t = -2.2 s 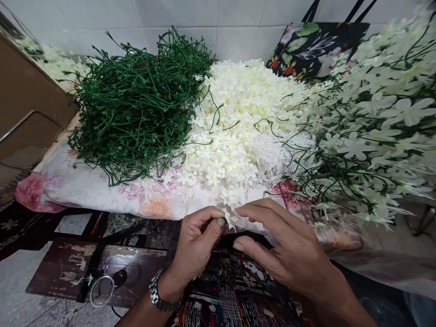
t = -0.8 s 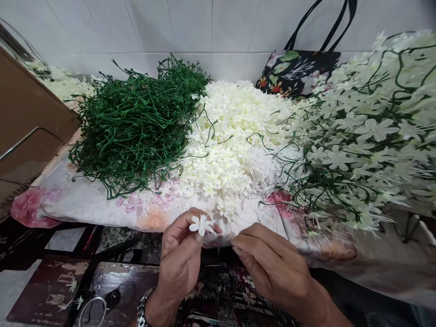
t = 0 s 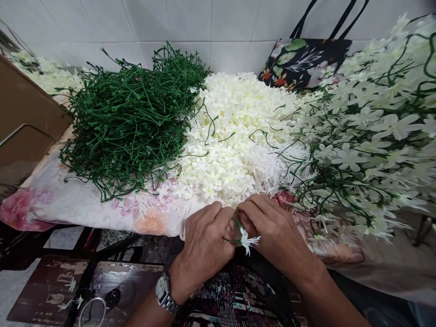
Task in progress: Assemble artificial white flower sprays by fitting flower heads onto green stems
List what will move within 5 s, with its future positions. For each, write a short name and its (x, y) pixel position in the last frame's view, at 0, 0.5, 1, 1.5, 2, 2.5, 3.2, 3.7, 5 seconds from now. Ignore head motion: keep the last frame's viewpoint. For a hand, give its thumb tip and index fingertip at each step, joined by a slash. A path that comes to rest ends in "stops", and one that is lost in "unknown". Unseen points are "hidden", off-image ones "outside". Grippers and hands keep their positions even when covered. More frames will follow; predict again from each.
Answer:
green stem with white flower: (241, 236) (205, 227) (186, 222) (201, 256) (188, 246) (207, 267) (198, 256) (220, 263) (230, 265)
white flower head: hidden hidden hidden hidden (227, 233) (230, 234) (232, 228) (237, 234) (229, 229)
left hand: (224, 221)/(232, 228) (224, 213)/(228, 213) (229, 217)/(223, 218) (222, 224)/(229, 226) (222, 228)/(225, 228) (224, 229)/(233, 232) (225, 229)/(231, 225) (225, 241)/(242, 235) (223, 231)/(227, 252)
right hand: (245, 212)/(239, 220) (249, 211)/(243, 220) (239, 223)/(231, 232) (236, 228)/(230, 239) (235, 233)/(229, 237) (235, 234)/(230, 241) (242, 231)/(239, 235) (248, 233)/(247, 242) (238, 227)/(235, 239)

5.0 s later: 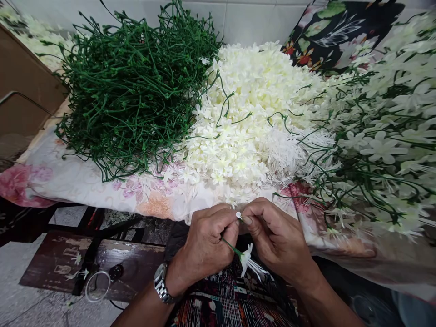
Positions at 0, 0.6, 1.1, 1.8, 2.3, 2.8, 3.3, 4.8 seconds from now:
green stem with white flower: (238, 253) (228, 251) (237, 255) (249, 284) hidden hidden hidden hidden
white flower head: (239, 216) (246, 220) (244, 220) (269, 224) hidden hidden hidden hidden
left hand: (231, 218)/(235, 240) (235, 221)/(244, 240) (233, 220)/(243, 237) (239, 232)/(255, 205) (250, 217)/(263, 214) (300, 156)/(308, 151) (294, 150)/(296, 157) (228, 191)/(252, 184)
right hand: (249, 215)/(246, 227) (253, 228)/(249, 209) (254, 222)/(250, 227) (280, 226)/(277, 235) outside (381, 193)/(373, 181) (340, 183)/(324, 180) (282, 180)/(266, 188)

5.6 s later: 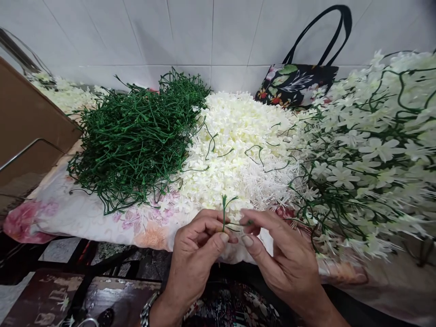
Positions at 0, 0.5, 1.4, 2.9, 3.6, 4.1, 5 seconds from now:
forked green stem: (225, 216) (225, 243) (213, 238) (243, 246) (238, 230) (223, 229) (214, 225)
thin white plastic stamen: hidden hidden (246, 228) (252, 230) (262, 236) (238, 222) (254, 223)
left hand: (228, 234)/(233, 242) (227, 258)/(235, 271) (202, 234)/(212, 233) (227, 236)/(240, 226) (223, 226)/(232, 232) (216, 223)/(225, 226) (220, 219)/(221, 230)
right hand: (249, 233)/(244, 215) (235, 258)/(223, 256) (256, 230)/(248, 230) (256, 235)/(254, 228) (260, 236)/(258, 239) (241, 223)/(239, 226) (253, 220)/(252, 222)

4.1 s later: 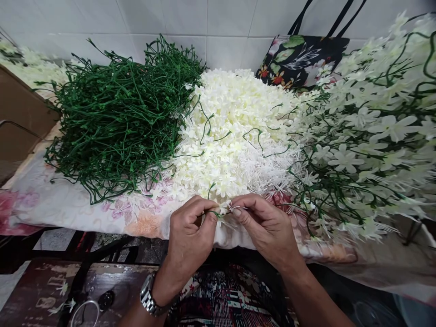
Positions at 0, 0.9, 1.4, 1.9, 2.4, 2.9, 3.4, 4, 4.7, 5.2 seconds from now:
forked green stem: (218, 216) (209, 213) (213, 223) (216, 223) (202, 220) (200, 215) (200, 225) (199, 227) (195, 230) (206, 234)
thin white plastic stamen: (234, 209) (251, 209) (235, 209) (224, 220) (234, 222) (238, 218) (226, 216) (227, 218) (224, 224) (230, 226)
white flower head: hidden hidden hidden hidden hidden hidden (223, 215) (223, 217) (219, 224) (224, 229)
left hand: (211, 211)/(220, 213) (215, 206)/(216, 217) (220, 215)/(226, 220) (221, 222)/(222, 220) (210, 220)/(213, 217) (214, 214)/(215, 213) (217, 217)/(217, 216) (222, 218)/(219, 216) (218, 221)/(217, 224) (217, 228)/(224, 227)
right hand: (237, 210)/(235, 212) (249, 206)/(248, 208) (238, 213)/(234, 217) (234, 225)/(222, 227) (237, 223)/(229, 218) (240, 218)/(235, 220) (233, 215)/(226, 217) (231, 219)/(225, 219) (221, 236)/(226, 202) (232, 228)/(229, 232)

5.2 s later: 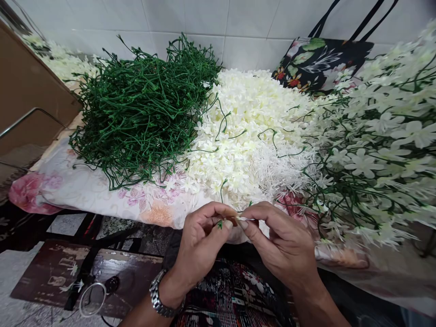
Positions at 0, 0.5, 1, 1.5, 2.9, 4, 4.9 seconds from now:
forked green stem: (220, 224) (232, 222) (235, 226) (233, 223) (225, 226) (230, 220) (232, 221)
thin white plastic stamen: (244, 219) (260, 226) (249, 227) (245, 219) (244, 226) (241, 220) hidden
white flower head: (238, 221) (246, 229) (243, 229) (240, 223) (236, 227) (237, 221) (237, 220)
left hand: (232, 219)/(237, 219) (229, 223)/(245, 222) (228, 228)/(242, 240) (228, 223)/(238, 240) (226, 224)/(229, 241) (225, 221)/(233, 234) (225, 224)/(230, 242)
right hand: (245, 220)/(243, 224) (256, 226)/(256, 232) (250, 228)/(247, 234) (244, 220)/(241, 226) (247, 228)/(241, 221) (246, 223)/(244, 220) (245, 221)/(237, 227)

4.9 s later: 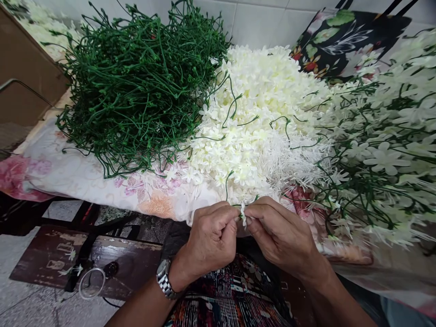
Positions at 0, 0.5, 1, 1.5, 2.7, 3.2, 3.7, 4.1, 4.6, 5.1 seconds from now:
forked green stem: (238, 215) (224, 217) (231, 226) (215, 236) (207, 237) (211, 217) (225, 210) (220, 207) (236, 223) (237, 219)
white flower head: (243, 214) (237, 212) (237, 207) (210, 204) (187, 228) (193, 211) (212, 204) (205, 203) (215, 216) (212, 216)
white flower head: hidden hidden hidden hidden hidden hidden hidden (250, 205) (282, 219) (269, 227)
left hand: (230, 218)/(235, 236) (235, 211)/(232, 225) (244, 212)/(233, 217) (223, 208)/(219, 204) (227, 223)/(228, 231) (222, 204)/(223, 213) (232, 201)/(236, 207) (228, 199)/(234, 205) (248, 218)/(247, 209) (261, 220)/(258, 221)
right hand: (253, 216)/(244, 222) (266, 219)/(259, 210) (232, 226)/(223, 234) (225, 246)/(214, 250) (254, 225)/(248, 223) (251, 201)/(246, 207) (256, 198)/(250, 207) (260, 200)/(254, 208) (293, 216)/(288, 221) (285, 228)/(280, 227)

